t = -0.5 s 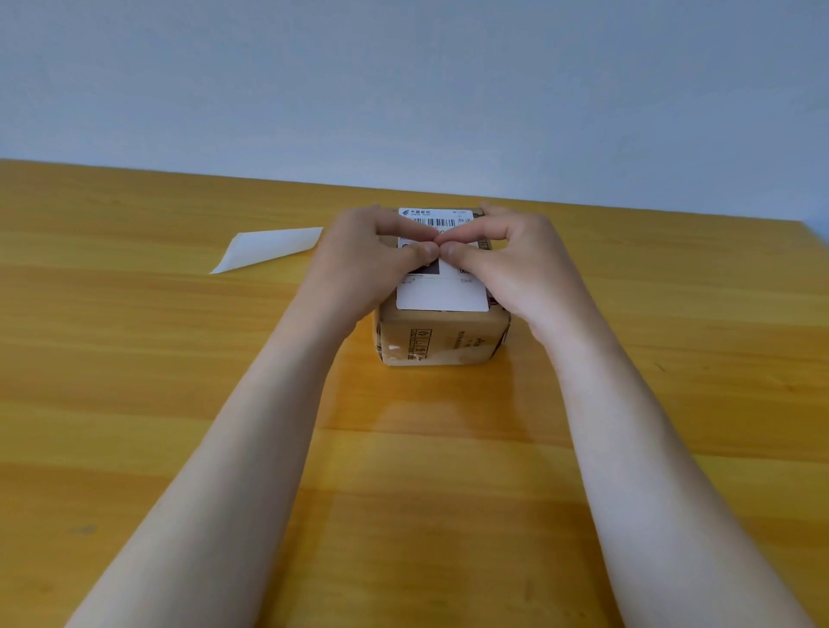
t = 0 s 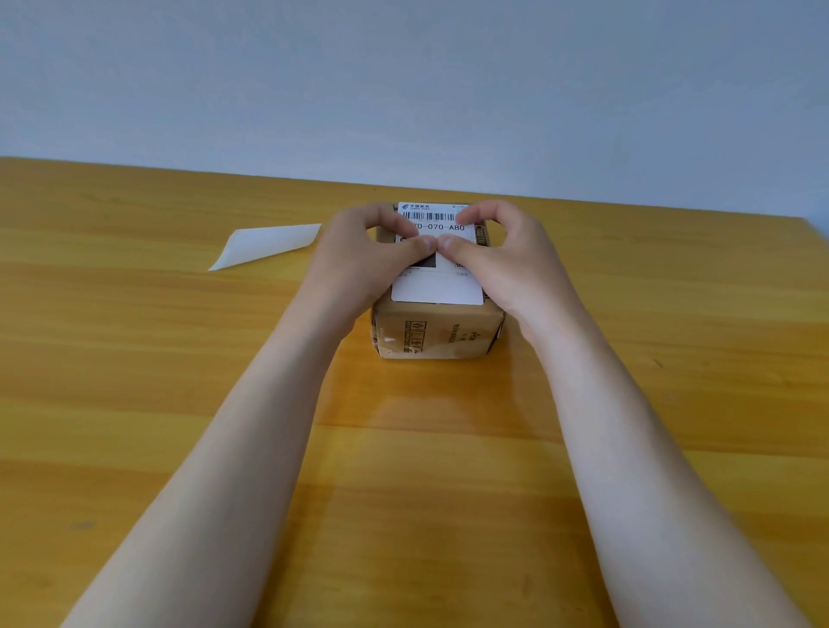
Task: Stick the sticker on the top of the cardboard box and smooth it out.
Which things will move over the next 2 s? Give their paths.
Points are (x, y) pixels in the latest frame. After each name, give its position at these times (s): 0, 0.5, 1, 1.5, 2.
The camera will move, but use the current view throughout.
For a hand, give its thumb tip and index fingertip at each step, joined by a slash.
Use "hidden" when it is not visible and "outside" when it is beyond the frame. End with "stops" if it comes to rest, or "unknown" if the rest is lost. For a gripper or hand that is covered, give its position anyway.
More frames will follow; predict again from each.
left hand: (436, 235)/(418, 236) (397, 226)/(377, 158) (425, 247)/(422, 215) (432, 229)/(420, 220) (436, 271)/(430, 217)
right hand: (440, 233)/(454, 215) (488, 221)/(497, 170) (468, 240)/(490, 168) (444, 230)/(480, 167) (450, 290)/(482, 180)

